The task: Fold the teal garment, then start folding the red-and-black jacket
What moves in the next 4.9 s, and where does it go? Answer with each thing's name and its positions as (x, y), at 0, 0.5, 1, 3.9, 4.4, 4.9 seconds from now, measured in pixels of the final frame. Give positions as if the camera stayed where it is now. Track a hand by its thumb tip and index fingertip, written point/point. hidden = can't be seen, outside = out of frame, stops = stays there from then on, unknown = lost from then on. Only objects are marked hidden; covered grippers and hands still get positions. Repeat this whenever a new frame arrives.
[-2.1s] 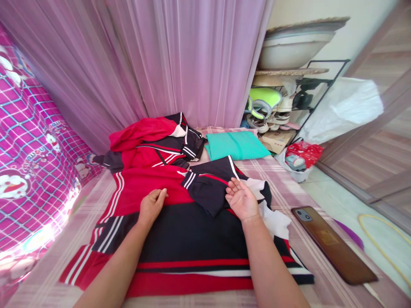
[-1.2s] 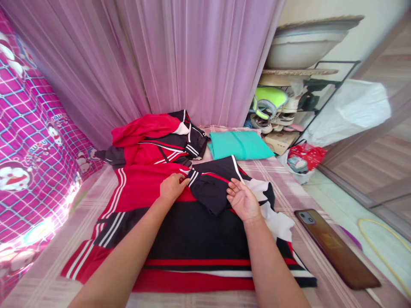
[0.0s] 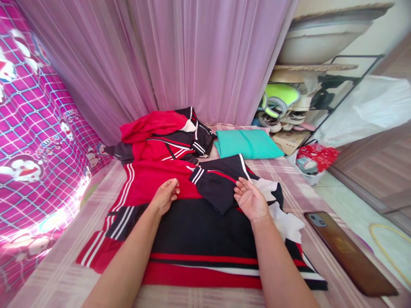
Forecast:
red-and-black jacket with white stripes: (199, 222) (199, 222) (199, 222) (197, 209) stops
left hand: (180, 179)/(177, 184) (178, 179)/(177, 182) (162, 172)/(163, 179) unknown
right hand: (243, 181)/(241, 179) (244, 182)/(241, 179) (242, 182)/(240, 179) (254, 149)/(255, 149) (226, 156)/(223, 155) (212, 151)/(210, 150)

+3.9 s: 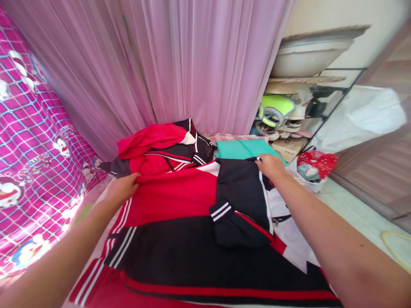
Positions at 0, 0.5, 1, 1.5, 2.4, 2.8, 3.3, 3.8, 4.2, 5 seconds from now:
right hand: (258, 160)/(259, 160) (230, 169)/(226, 167) (214, 164)/(212, 162) (197, 191)/(193, 183) (192, 189)/(193, 178) (197, 185)/(195, 176) (247, 180)/(245, 174) (251, 183)/(248, 176) (263, 184)/(258, 179) (238, 212)/(233, 207)

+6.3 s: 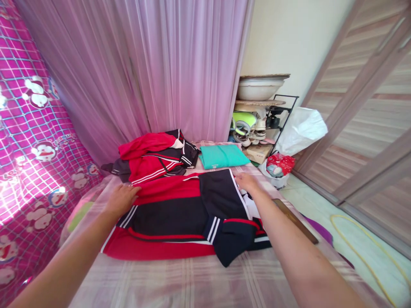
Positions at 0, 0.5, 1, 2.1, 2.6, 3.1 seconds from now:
left hand: (137, 195)/(140, 192) (138, 186)/(139, 186) (133, 196)/(137, 196) (145, 184)/(148, 179) (172, 198)/(174, 192) (215, 228)/(208, 223)
right hand: (234, 179)/(233, 180) (238, 186)/(231, 185) (241, 199)/(239, 202) (218, 187)/(220, 180) (228, 189)/(224, 185) (240, 193)/(234, 193)

